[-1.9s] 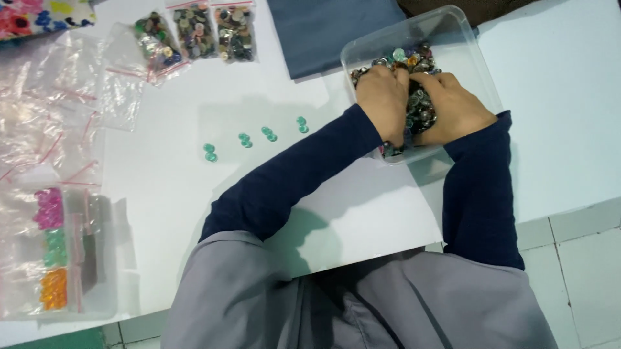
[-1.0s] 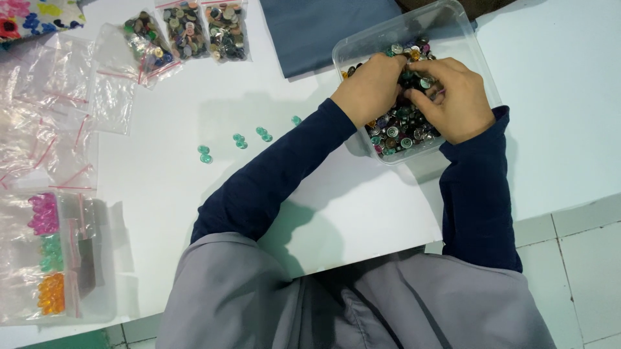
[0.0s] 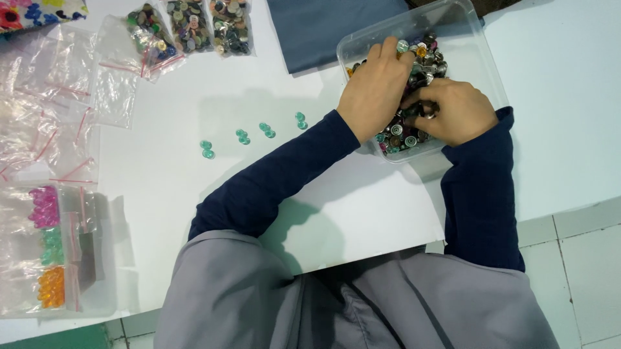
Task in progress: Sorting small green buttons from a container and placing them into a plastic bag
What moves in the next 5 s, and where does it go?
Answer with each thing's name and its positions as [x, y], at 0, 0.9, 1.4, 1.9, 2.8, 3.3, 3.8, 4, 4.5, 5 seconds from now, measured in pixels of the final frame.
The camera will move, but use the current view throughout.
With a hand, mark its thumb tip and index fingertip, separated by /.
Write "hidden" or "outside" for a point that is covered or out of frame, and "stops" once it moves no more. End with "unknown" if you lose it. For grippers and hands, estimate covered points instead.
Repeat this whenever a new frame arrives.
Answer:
pair of green buttons: hidden hidden hidden [429, 57] [166, 165] [183, 160] [175, 161] [158, 170] [170, 167] [170, 167]
pair of green buttons: [207, 149] [207, 149] [207, 149] [207, 149] [207, 149] [207, 149] [173, 154] [161, 163] [123, 192] [123, 192]
left hand: [384, 89]/[399, 69] [384, 70]/[396, 64] [392, 81]/[397, 83] [428, 69]/[438, 46] [171, 167]/[163, 161] [186, 167]/[173, 153] [179, 167]/[167, 158] [160, 174]/[149, 169] [135, 156]/[122, 142] [117, 139]/[112, 137]
right hand: [411, 121]/[406, 105] [431, 83]/[420, 79] [420, 96]/[420, 88] [434, 61]/[436, 52] [198, 171]/[193, 171] [150, 157]/[144, 153] [167, 160]/[158, 152] [172, 166]/[167, 162] [171, 166]/[162, 155] [171, 164]/[164, 157]

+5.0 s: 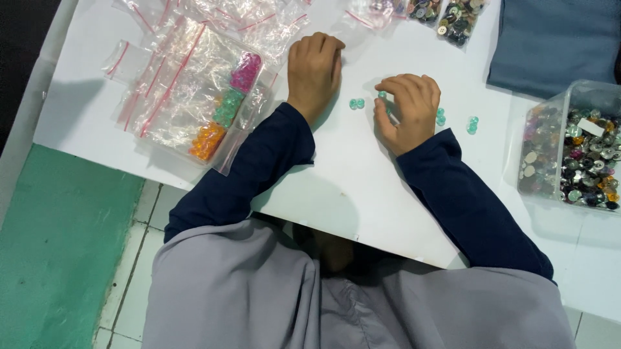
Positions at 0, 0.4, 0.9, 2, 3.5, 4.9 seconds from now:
small clear zip bag: [332, 27] [390, 96] [378, 106] [370, 124] [331, 84] [366, 106]
pair of green buttons: [356, 103] [356, 103] [356, 103] [356, 103] [356, 103] [374, 103]
left hand: [334, 53]/[339, 49] [371, 114]/[369, 116] [372, 92]/[376, 89] [379, 94]/[389, 105] [328, 48]/[367, 60] [381, 88]/[388, 108]
right hand: [379, 99]/[379, 90] [398, 103]/[388, 85] [380, 112]/[378, 103] [390, 113]/[394, 116] [379, 109]/[378, 85] [401, 103]/[394, 78]

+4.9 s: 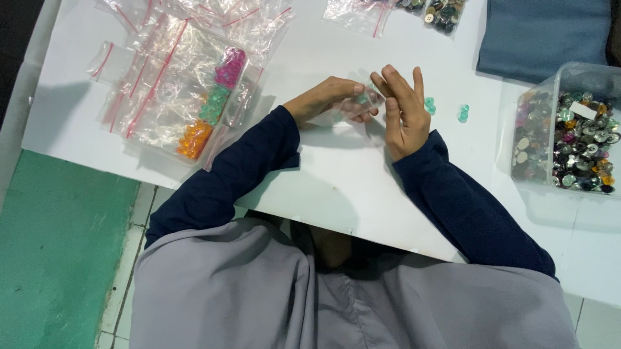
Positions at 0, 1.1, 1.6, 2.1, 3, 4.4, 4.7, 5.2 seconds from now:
small clear zip bag: [355, 103] [339, 97] [363, 101] [349, 79] [353, 90] [362, 96] [368, 98] [385, 107]
pair of green buttons: [363, 99] [336, 109] hidden hidden hidden hidden hidden hidden
pair of green buttons: [406, 102] [406, 102] [406, 102] [406, 102] [374, 116] hidden hidden hidden
left hand: [367, 84]/[376, 104] [352, 68]/[367, 93] [376, 93]/[371, 111] [344, 44]/[383, 56] [357, 53]/[389, 69] [375, 63]/[395, 89] [384, 64]/[399, 90] [405, 81]/[417, 103]
right hand: [389, 98]/[380, 73] [379, 95]/[376, 89] [382, 98]/[382, 88] [421, 90]/[413, 77] [381, 123]/[378, 118] [435, 109]/[432, 91] [421, 120]/[413, 110] [421, 132]/[417, 112]

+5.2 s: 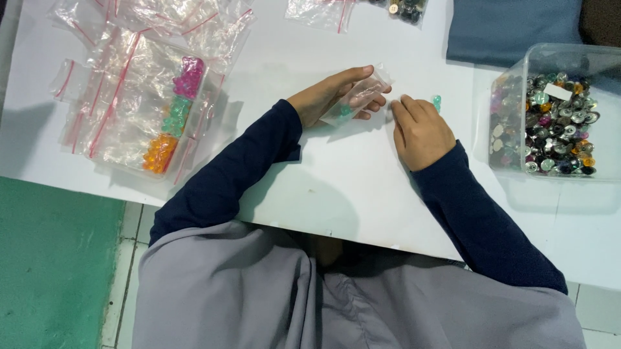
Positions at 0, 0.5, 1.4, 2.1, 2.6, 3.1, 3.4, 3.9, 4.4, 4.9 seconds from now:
small clear zip bag: [356, 98] [363, 110] [355, 92] [368, 109] [377, 99] [410, 81] [415, 85] [409, 88] [407, 85] [415, 77]
pair of green buttons: [437, 103] [430, 103] [420, 103] hidden hidden hidden hidden hidden hidden hidden
left hand: [371, 70]/[390, 91] [389, 96]/[393, 114] [368, 63]/[393, 85] [385, 92]/[397, 110] [356, 71]/[403, 77] [395, 100]/[401, 94] [395, 105]/[399, 97] [400, 115]/[397, 111] [399, 114]/[395, 108] [398, 97]/[398, 103]
right hand: [400, 121]/[394, 101] [411, 100]/[416, 84] [424, 110]/[417, 100] [409, 98]/[408, 85] [382, 116]/[387, 109] [407, 95]/[408, 93] [402, 102]/[408, 92] [401, 100]/[404, 93] [405, 107]/[406, 91] [412, 106]/[413, 91]

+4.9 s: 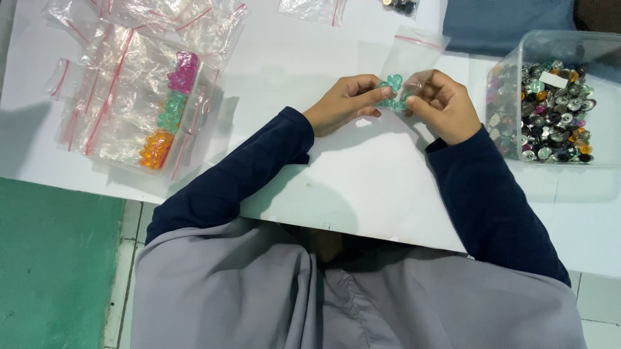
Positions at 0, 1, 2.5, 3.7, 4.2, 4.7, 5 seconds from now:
small clear zip bag: [409, 72] [425, 79] [406, 87] [426, 83] [428, 79] [423, 84] [423, 81]
left hand: [393, 92]/[393, 99] [395, 113]/[397, 97] [381, 100]/[380, 104] [395, 102]/[398, 96] [392, 104]/[394, 105] [395, 96]/[396, 92] [397, 98]/[398, 96]
right hand: [408, 102]/[408, 86] [403, 105]/[408, 91] [390, 108]/[388, 106] [403, 96]/[403, 91] stops

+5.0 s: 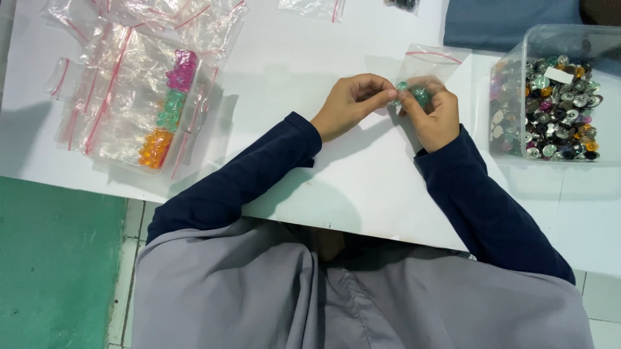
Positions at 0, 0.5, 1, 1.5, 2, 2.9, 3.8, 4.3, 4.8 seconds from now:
small clear zip bag: [424, 78] [417, 79] [405, 69] [406, 70] [411, 73] [422, 93] [421, 94] [419, 87] [408, 81]
left hand: [398, 95]/[399, 92] [389, 91]/[391, 92] [383, 84]/[390, 76] [381, 74]/[384, 82] [391, 99]/[392, 85] [394, 112]/[393, 89] [397, 113]/[390, 96] [393, 104]/[392, 92] [391, 90]/[391, 87]
right hand: [399, 92]/[402, 89] [399, 92]/[405, 78] [415, 82]/[411, 72] [414, 81]/[411, 77] [407, 91]/[409, 74] [397, 112]/[406, 89] [404, 114]/[408, 105] [412, 91]/[405, 87] [405, 92]/[411, 75]

